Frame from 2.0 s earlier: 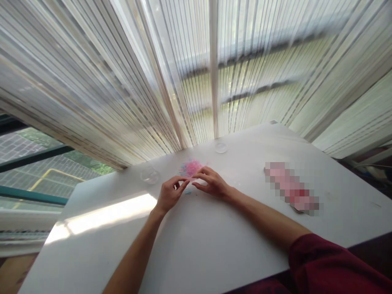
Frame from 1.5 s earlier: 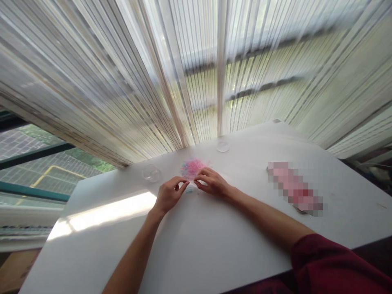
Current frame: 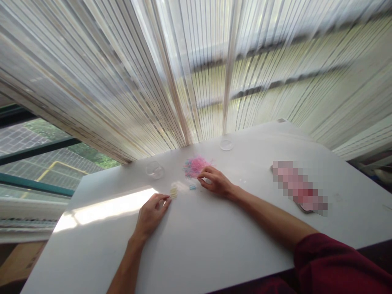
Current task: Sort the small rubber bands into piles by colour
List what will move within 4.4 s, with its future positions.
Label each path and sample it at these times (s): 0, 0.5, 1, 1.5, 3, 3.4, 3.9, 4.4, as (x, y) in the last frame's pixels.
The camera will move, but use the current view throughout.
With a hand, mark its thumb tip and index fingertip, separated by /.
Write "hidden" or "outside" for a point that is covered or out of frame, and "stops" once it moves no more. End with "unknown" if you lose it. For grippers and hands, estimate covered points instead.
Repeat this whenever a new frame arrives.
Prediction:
small yellow rubber band: hidden hidden hidden hidden (198, 172) (198, 172) (196, 174) (171, 185)
left hand: (170, 201)/(169, 198) (171, 201)/(170, 200) (170, 199)/(170, 199) (188, 175)/(188, 172) (196, 174)/(195, 174) (197, 173)/(196, 173) (193, 176)/(194, 176) (169, 185)/(168, 185)
right hand: (200, 180)/(197, 181) (200, 180)/(198, 181) (201, 175)/(200, 176) (206, 168)/(204, 168) (202, 173)/(200, 174) stops

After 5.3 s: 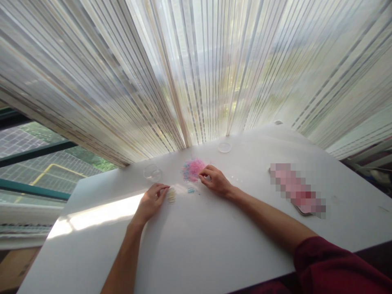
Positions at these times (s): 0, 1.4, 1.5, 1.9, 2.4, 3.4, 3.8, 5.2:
small blue rubber band: hidden hidden hidden hidden hidden hidden (193, 174) (192, 190)
left hand: (168, 189)/(170, 189) (176, 184)/(177, 184) (180, 180)/(181, 180) (192, 178)/(193, 176) (189, 176)/(191, 176) (193, 176)/(193, 175) (192, 175)/(192, 175) (190, 193)/(189, 193)
right hand: (200, 177)/(199, 179) (206, 171)/(202, 170) (207, 170)/(203, 169) (202, 175)/(201, 172) (206, 172)/(203, 171) (205, 172)/(203, 172) (204, 172)/(202, 171) (194, 192)/(193, 188)

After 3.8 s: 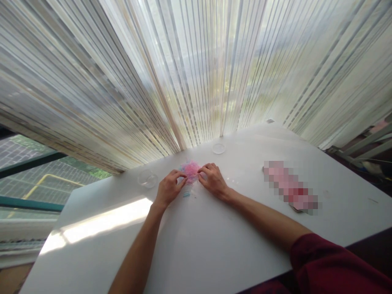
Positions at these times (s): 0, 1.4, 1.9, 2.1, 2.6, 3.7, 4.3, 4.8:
small blue rubber band: (187, 177) (187, 194) stops
left hand: (187, 179)/(186, 178) (185, 198)/(184, 197) (185, 197)/(186, 197) (183, 199)/(185, 197) (184, 201)/(186, 199) (184, 198)/(186, 196) (185, 199)/(186, 197) (175, 194)/(176, 192)
right hand: (199, 175)/(197, 174) (189, 196)/(188, 192) (189, 197)/(188, 196) (190, 197)/(189, 197) (191, 198)/(189, 197) (190, 196)/(187, 195) (190, 196)/(189, 194) (195, 181)/(192, 182)

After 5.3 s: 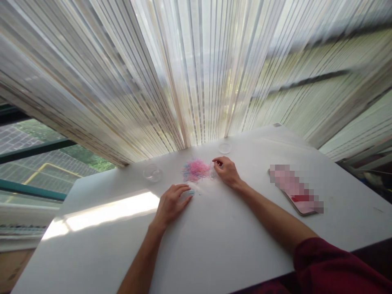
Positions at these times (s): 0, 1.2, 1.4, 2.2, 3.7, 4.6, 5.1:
small blue rubber band: hidden (209, 171) (200, 182) (192, 189) (192, 192) stops
right hand: (216, 164)/(212, 163) (211, 172)/(209, 174) (203, 183)/(201, 185) (195, 191)/(194, 191) (203, 180)/(202, 182) (216, 161)/(216, 163) (216, 166)/(215, 166)

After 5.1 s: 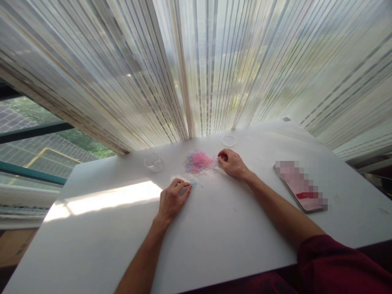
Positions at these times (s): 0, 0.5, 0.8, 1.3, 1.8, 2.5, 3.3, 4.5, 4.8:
small blue rubber band: hidden (214, 170) (213, 167) (198, 180) (195, 182) stops
left hand: (189, 186)/(190, 186) (189, 185)/(189, 185) (188, 184)/(188, 184) (188, 189)/(190, 184) (190, 188)/(191, 184) (190, 187)/(191, 185) (190, 180)/(190, 178) (185, 178)/(186, 176) (188, 174)/(188, 173)
right hand: (220, 159)/(218, 158) (216, 170)/(217, 170) (216, 167)/(215, 167) (201, 182)/(200, 183) (201, 182)/(199, 183) (197, 187)/(196, 186) (198, 180)/(197, 181) (199, 177)/(197, 178) (200, 175)/(198, 176)

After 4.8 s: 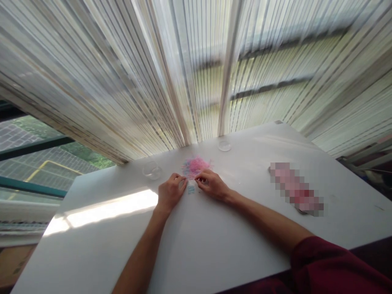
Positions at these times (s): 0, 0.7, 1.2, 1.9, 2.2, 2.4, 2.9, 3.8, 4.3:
small pale rubber band: hidden (195, 178) (190, 182) (190, 182) (192, 183) (192, 183) (183, 188) hidden hidden
left hand: (186, 180)/(186, 179) (183, 178)/(184, 177) (185, 183)/(187, 182) (186, 185)/(187, 182) (188, 185)/(188, 186) (188, 185)/(188, 186) (181, 187)/(180, 190) (187, 204)/(190, 202) (189, 207)/(193, 204)
right hand: (197, 181)/(195, 182) (198, 181)/(195, 182) (195, 186)/(192, 181) (196, 183)/(195, 185) (197, 184)/(197, 185) (198, 184)/(197, 185) (197, 186)/(197, 187) (198, 197)/(195, 196) (196, 196)/(195, 198)

